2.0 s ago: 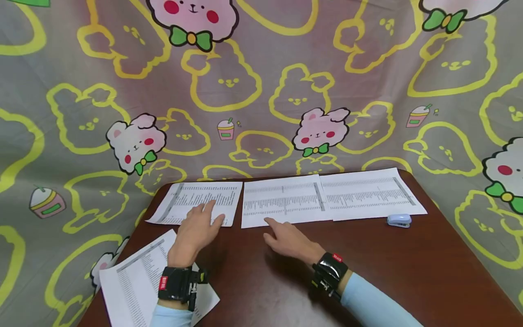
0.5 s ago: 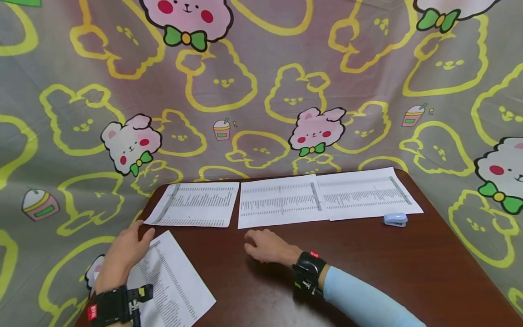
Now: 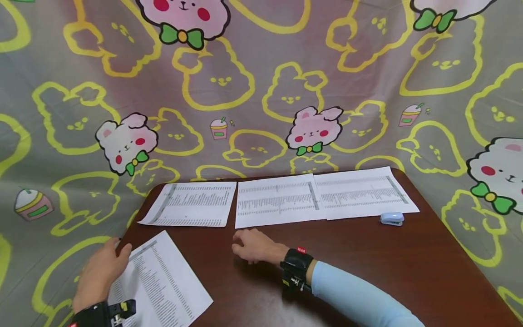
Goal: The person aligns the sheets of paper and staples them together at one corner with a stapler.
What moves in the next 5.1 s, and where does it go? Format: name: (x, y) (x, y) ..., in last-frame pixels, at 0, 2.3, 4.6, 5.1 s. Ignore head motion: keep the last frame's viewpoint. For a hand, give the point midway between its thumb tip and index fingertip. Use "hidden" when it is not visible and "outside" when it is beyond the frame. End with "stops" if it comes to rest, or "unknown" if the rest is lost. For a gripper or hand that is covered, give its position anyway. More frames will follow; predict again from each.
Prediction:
printed paper sheet: (152, 282) (153, 284) (163, 281) (169, 275)
left hand: (117, 239) (90, 283) unknown
right hand: (224, 240) (204, 263) (195, 267) (201, 258)

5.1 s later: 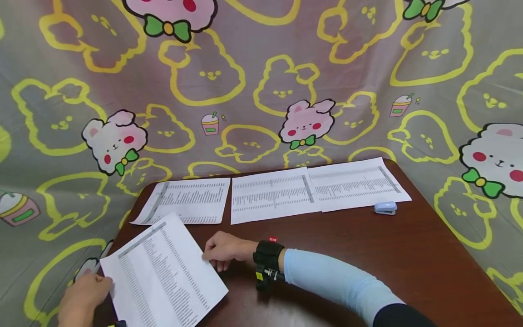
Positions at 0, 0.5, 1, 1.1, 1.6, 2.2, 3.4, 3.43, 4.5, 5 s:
printed paper sheet: (164, 274) (173, 271) (187, 266) (191, 263) (211, 257) (234, 249) (276, 241) (277, 241) (286, 247) (292, 253)
left hand: (103, 284) (109, 273) (125, 255) (129, 252) (148, 236) (174, 219) (218, 204) (219, 204) (231, 209) (236, 216)
right hand: (197, 256) (207, 252) (220, 249) (223, 248) (243, 245) (265, 237) (303, 236) (304, 237) (312, 246) (315, 251)

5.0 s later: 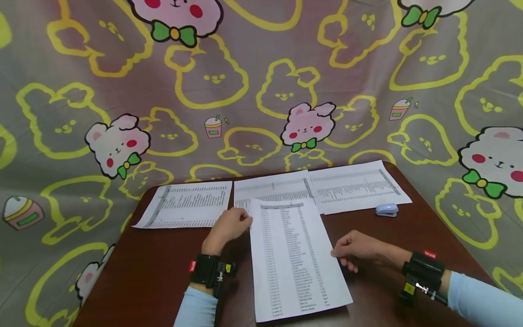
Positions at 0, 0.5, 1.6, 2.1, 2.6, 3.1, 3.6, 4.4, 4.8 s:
printed paper sheet: (296, 256) (298, 261) (301, 267) stops
left hand: (239, 219) (241, 224) (246, 231) (246, 233) (244, 234) (242, 233) (229, 228) (209, 225) (201, 225)
right hand: (319, 254) (321, 258) (323, 264) (324, 264) (325, 265) (326, 264) (317, 245) (293, 220) (279, 219)

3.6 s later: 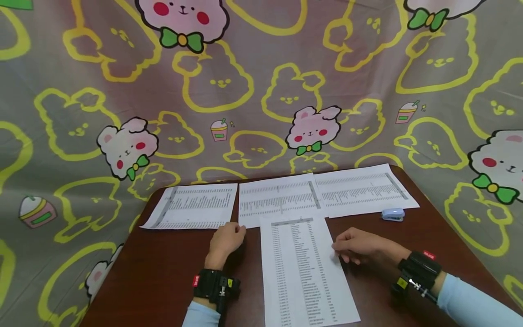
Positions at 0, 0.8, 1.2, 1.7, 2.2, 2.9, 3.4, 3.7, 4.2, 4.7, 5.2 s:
left hand: (233, 230) (214, 226) (207, 226) (194, 224) (188, 224) (185, 226) (185, 227) (186, 230) (183, 229) (183, 228) (178, 229)
right hand: (321, 248) (297, 223) (283, 221) (274, 209) (267, 205) (259, 199) (254, 196) (252, 196) (248, 195) (243, 191) (240, 193)

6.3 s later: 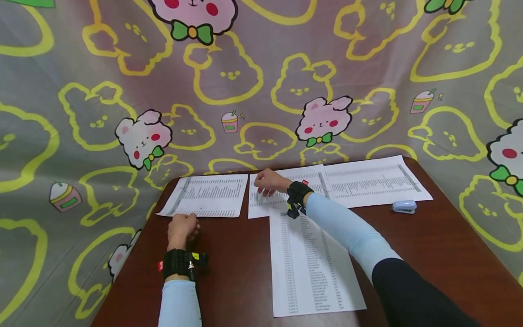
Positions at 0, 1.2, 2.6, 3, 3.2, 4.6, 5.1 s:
printed paper sheet with a curled corner: (205, 195) (205, 195) (206, 195) (206, 197) (206, 198) (207, 207) (214, 206)
right hand: (244, 185) (242, 184) (237, 188) (239, 189) (239, 186) (238, 193) (242, 197)

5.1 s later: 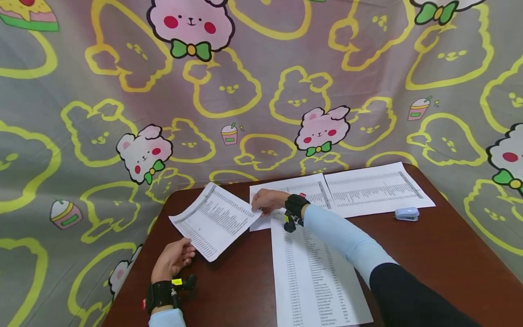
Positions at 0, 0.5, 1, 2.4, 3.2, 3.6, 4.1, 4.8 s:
printed paper sheet with a curled corner: (215, 219) (222, 218) (226, 217) (265, 203) (286, 212) (291, 218) (295, 229) (304, 246)
left hand: (185, 239) (190, 236) (191, 231) (223, 209) (241, 215) (246, 220) (250, 230) (256, 245)
right hand: (243, 209) (247, 210) (254, 214) (295, 219) (315, 233) (322, 242) (326, 255) (335, 269)

